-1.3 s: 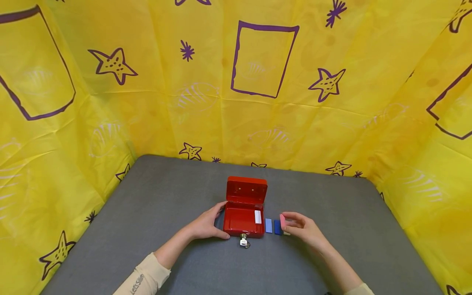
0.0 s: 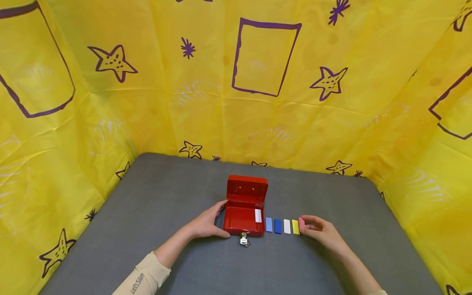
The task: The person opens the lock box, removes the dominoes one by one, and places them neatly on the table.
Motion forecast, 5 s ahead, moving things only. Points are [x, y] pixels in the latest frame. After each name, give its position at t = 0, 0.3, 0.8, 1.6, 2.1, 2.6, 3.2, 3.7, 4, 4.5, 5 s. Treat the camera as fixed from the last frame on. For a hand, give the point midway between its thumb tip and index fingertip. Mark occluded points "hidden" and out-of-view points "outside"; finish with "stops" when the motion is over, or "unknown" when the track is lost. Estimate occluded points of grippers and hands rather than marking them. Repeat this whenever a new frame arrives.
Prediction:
right hand: [300, 226] [302, 227] [301, 229] [300, 230] [300, 230] [302, 229] [302, 228] [304, 224] [300, 222] [289, 221] [280, 217]

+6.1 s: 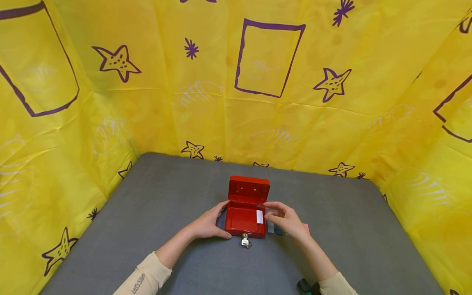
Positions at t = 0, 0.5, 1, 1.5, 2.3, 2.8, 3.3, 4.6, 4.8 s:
white domino: [260, 216] [260, 216] [260, 216] [258, 215] [251, 220] [245, 219] [243, 218] [236, 220] [235, 221]
right hand: [263, 212] [255, 211] [250, 214] [247, 216] [238, 223] [234, 223] [236, 219] [231, 222] [231, 222]

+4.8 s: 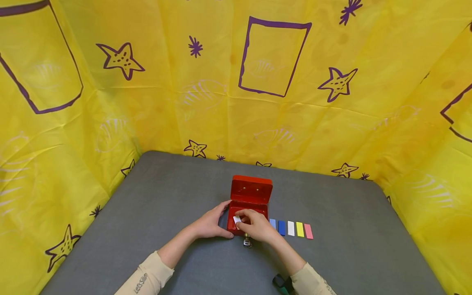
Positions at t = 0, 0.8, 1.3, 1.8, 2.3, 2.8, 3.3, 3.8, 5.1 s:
white domino: [237, 220] [236, 221] [237, 220] [236, 219] [237, 219] [238, 218] [240, 217] [241, 216] [259, 215]
right hand: [233, 222] [233, 222] [233, 222] [232, 222] [233, 222] [233, 221] [234, 220] [236, 219] [255, 218]

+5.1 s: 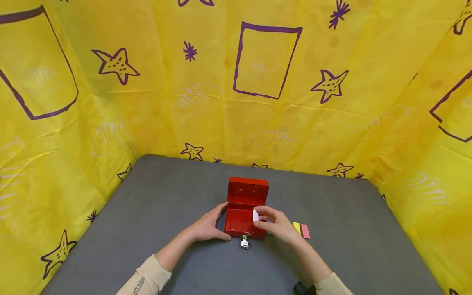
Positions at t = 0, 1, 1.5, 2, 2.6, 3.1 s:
white domino: [255, 216] [278, 219] [291, 221] [305, 225] [314, 229] [315, 230]
right hand: [252, 219] [276, 221] [289, 223] [302, 227] [311, 231] [312, 233]

